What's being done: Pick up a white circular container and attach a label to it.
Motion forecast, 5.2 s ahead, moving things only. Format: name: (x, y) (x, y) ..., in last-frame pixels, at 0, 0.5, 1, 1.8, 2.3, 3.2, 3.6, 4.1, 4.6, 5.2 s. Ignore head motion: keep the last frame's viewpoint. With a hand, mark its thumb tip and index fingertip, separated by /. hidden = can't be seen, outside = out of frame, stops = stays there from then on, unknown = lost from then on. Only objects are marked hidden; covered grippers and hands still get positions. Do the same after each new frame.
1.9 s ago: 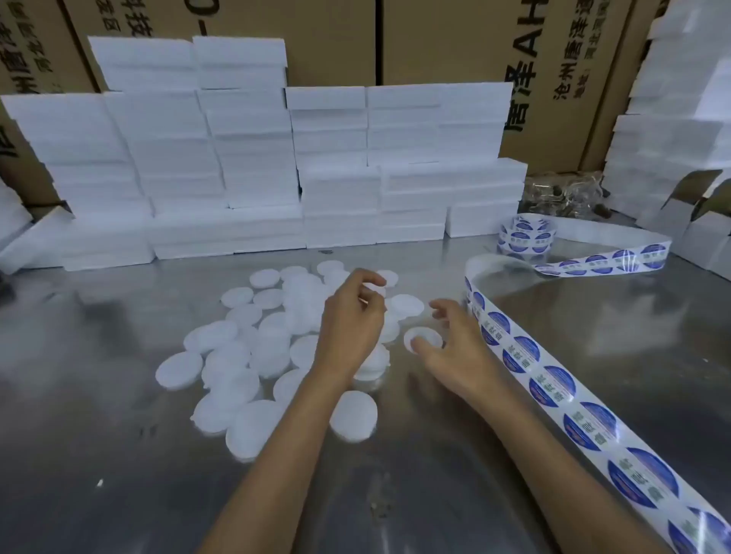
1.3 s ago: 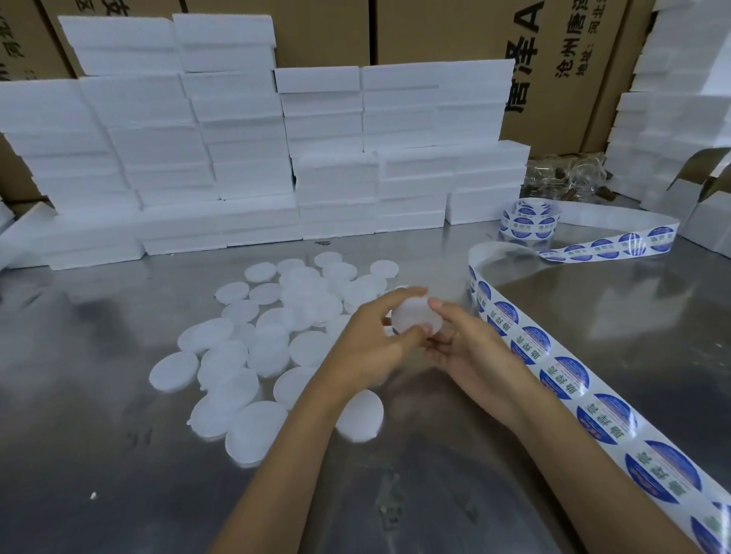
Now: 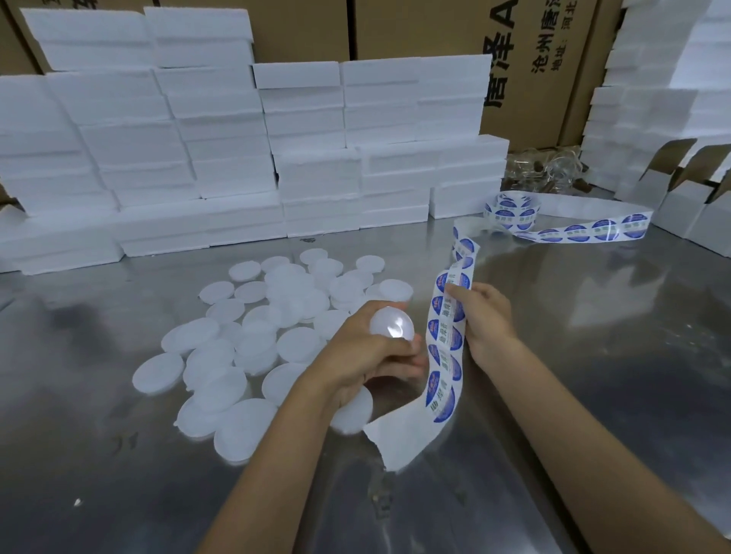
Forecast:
strip of blue and white labels: (453, 291) (451, 296) (439, 303) (383, 294) (403, 284) (412, 270) stops
white circular container: (392, 326) (400, 336) (395, 323) (351, 309) (377, 320) (398, 313) (399, 313) (396, 302) (403, 311) (404, 309)
round blue and white label: (441, 396) (450, 413) (423, 376) (388, 337) (424, 301) (399, 311) (400, 311) (396, 301) (403, 312) (405, 309)
left hand: (419, 346)/(407, 311) (441, 362)/(415, 324) (431, 339)/(411, 312) (381, 309)/(370, 300) (405, 346)/(398, 317) (393, 296)/(413, 287) (402, 294)/(416, 285) (391, 293)/(414, 279) (400, 294)/(422, 286) (408, 314)/(406, 283)
right hand: (445, 287)/(455, 289) (445, 296)/(466, 284) (455, 278)/(489, 259) (383, 332)/(391, 321) (437, 296)/(439, 294) (398, 314)/(413, 301) (397, 316)/(415, 301) (380, 313)/(424, 313) (421, 288)/(436, 320) (422, 293)/(429, 322)

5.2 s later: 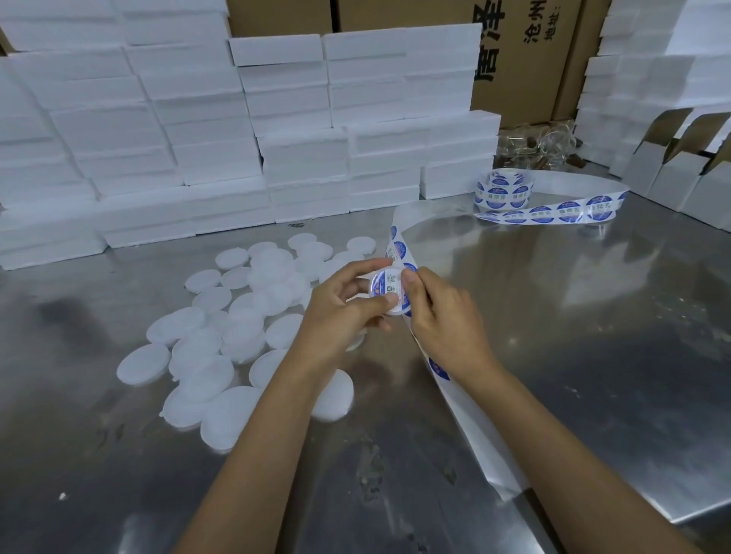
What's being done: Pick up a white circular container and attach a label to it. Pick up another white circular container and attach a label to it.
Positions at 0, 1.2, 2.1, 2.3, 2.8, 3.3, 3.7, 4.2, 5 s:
strip of blue and white labels: (399, 249) (399, 249) (399, 249) (399, 249) (399, 249) (398, 278) (396, 278) (394, 278) (389, 261)
white circular container: (391, 290) (381, 292) (544, 286) stops
white circular container: hidden hidden (341, 306) (337, 299) (379, 287) (357, 304) (374, 309) (372, 309) (387, 299)
round blue and white label: (391, 290) (381, 292) (544, 285) stops
round blue and white label: hidden hidden (449, 361) (449, 361) (449, 361) (442, 361) (411, 355) (409, 334) (390, 296)
left hand: (395, 296)/(392, 264) (356, 263)/(366, 276) (370, 313)/(338, 296) (358, 292)/(337, 288) (358, 266)/(381, 282) (350, 291)/(368, 274) (388, 300)/(397, 288) (383, 296)/(387, 288) (338, 254)/(391, 275)
right hand: (409, 274)/(417, 303) (384, 287)/(410, 317) (479, 275)/(467, 277) (433, 279)/(426, 283) (391, 284)/(393, 292) (430, 346)/(415, 330) (405, 354)/(400, 333) (403, 330)/(408, 320) (383, 304)/(395, 283)

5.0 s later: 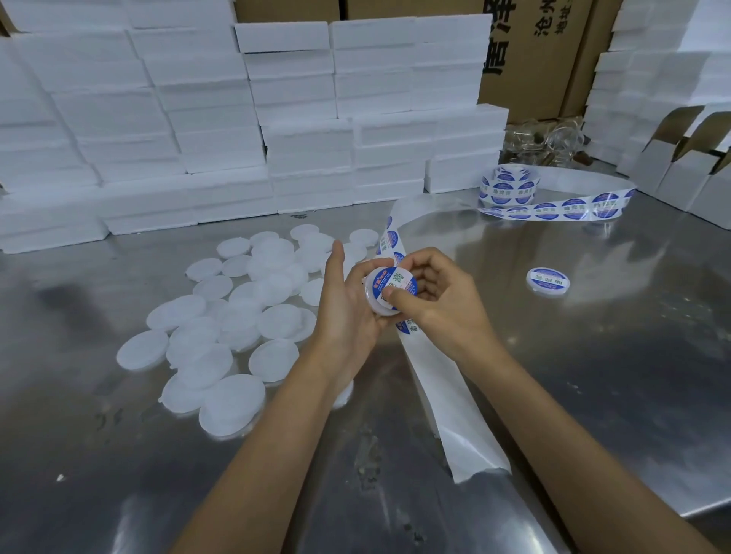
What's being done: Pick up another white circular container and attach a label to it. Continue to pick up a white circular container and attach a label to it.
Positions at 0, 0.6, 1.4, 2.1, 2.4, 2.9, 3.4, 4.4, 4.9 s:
white circular container: (389, 290) (391, 290) (388, 286) (397, 296) (406, 297) (391, 287) (466, 270) (516, 290) (516, 290)
round blue and white label: (393, 287) (392, 288) (388, 286) (397, 296) (406, 297) (391, 287) (466, 268) (516, 288) (516, 288)
left hand: (341, 244)/(394, 266) (357, 247)/(394, 265) (389, 275)/(408, 262) (381, 262)/(387, 277) (391, 277)/(405, 276) (397, 283)/(382, 272) (362, 268)/(364, 249) (363, 306)/(338, 289) (363, 292)/(350, 258)
right hand: (386, 295)/(398, 274) (381, 295)/(395, 274) (399, 272)/(422, 313) (375, 303)/(417, 311) (395, 282)/(424, 312) (401, 275)/(427, 311) (476, 263)/(487, 292) (398, 309)/(399, 304) (372, 314)/(383, 288)

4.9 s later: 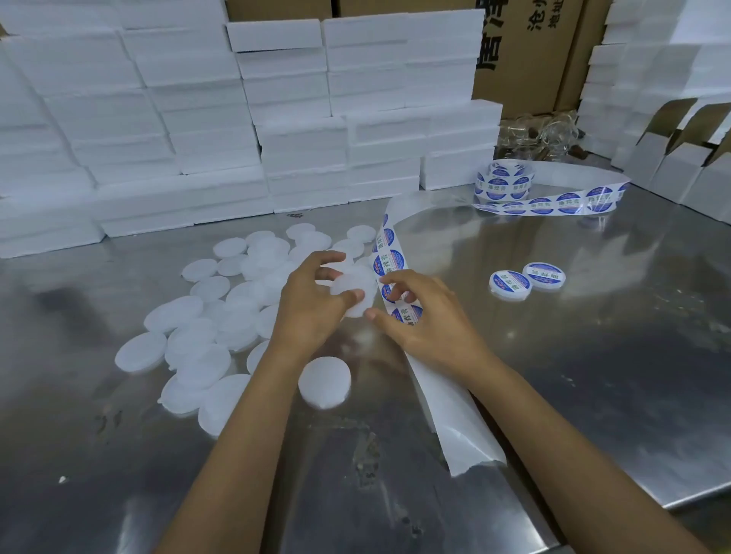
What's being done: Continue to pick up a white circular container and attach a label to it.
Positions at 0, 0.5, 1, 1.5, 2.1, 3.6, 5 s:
strip of blue and white labels: (391, 260) (392, 267) (396, 272) (399, 270) (393, 273) (397, 243) (397, 243)
white circular container: (348, 287) (353, 293) (371, 297) (365, 299) (361, 296) (387, 273) (399, 292)
round blue and white label: (408, 314) (407, 318) (401, 335) (393, 327) (418, 274) (387, 273) (399, 292)
left hand: (360, 290)/(346, 256) (356, 280)/(366, 268) (381, 299)/(389, 280) (360, 291)/(379, 282) (366, 253)/(376, 269) (360, 243)/(405, 253) (404, 293)/(398, 269)
right hand: (368, 312)/(379, 286) (419, 310)/(402, 278) (396, 322)/(399, 307) (388, 316)/(383, 304) (416, 275)/(419, 257) (396, 268)/(422, 304) (417, 262)/(421, 317)

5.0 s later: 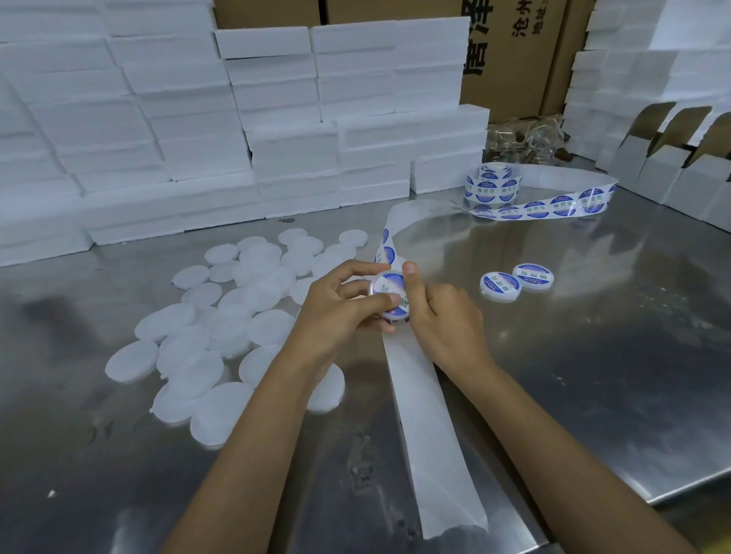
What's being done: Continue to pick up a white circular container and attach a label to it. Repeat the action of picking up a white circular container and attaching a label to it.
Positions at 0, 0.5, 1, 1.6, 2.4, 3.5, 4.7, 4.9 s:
white circular container: (391, 296) (393, 284) (499, 282) stops
white circular container: hidden hidden hidden (346, 292) (343, 284) (357, 293) (377, 281) (381, 277)
round blue and white label: (391, 296) (393, 284) (499, 280) stops
round blue and white label: hidden (395, 314) (395, 314) (395, 314) (394, 314) (380, 303) (377, 279) (381, 277)
left hand: (396, 296)/(390, 272) (357, 270)/(362, 266) (308, 274)/(323, 268) (296, 274)/(316, 267) (344, 279)/(352, 253) (356, 268)/(370, 266) (334, 252)/(382, 260) (344, 254)/(388, 257)
right hand: (408, 266)/(413, 320) (406, 278)/(413, 312) (508, 268)/(517, 297) (345, 290)/(350, 285) (398, 305)/(386, 288) (384, 300)/(391, 296) (357, 294)/(405, 296) (377, 276)/(389, 290)

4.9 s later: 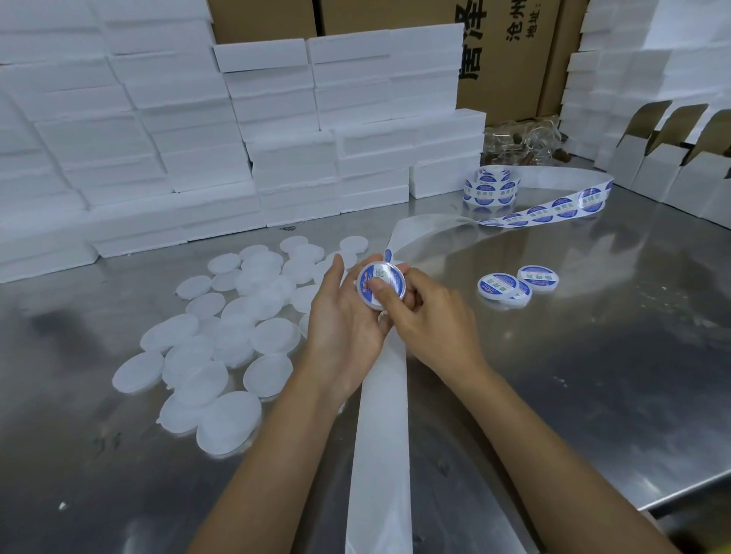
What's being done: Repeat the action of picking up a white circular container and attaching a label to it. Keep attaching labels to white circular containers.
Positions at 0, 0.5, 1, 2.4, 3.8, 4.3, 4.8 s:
strip of blue and white labels: (389, 252) (389, 252) (389, 252) (389, 252) (383, 281) (363, 285) (353, 285)
white circular container: (380, 284) (391, 297) (376, 296) (470, 291) stops
white circular container: hidden hidden hidden hidden (325, 283) (318, 288) (311, 288)
round blue and white label: (380, 284) (391, 296) (376, 296) (470, 288) stops
left hand: (344, 262)/(387, 264) (399, 311)/(393, 269) (357, 273)/(372, 272) (305, 284)/(308, 267) (344, 284)/(328, 253) (345, 284)/(323, 264) (343, 291)/(316, 266)
right hand: (377, 283)/(390, 297) (409, 268)/(403, 295) (376, 290)/(407, 312) (459, 292)/(473, 261) (383, 304)/(402, 261) (363, 301)/(358, 269) (359, 302)/(350, 293)

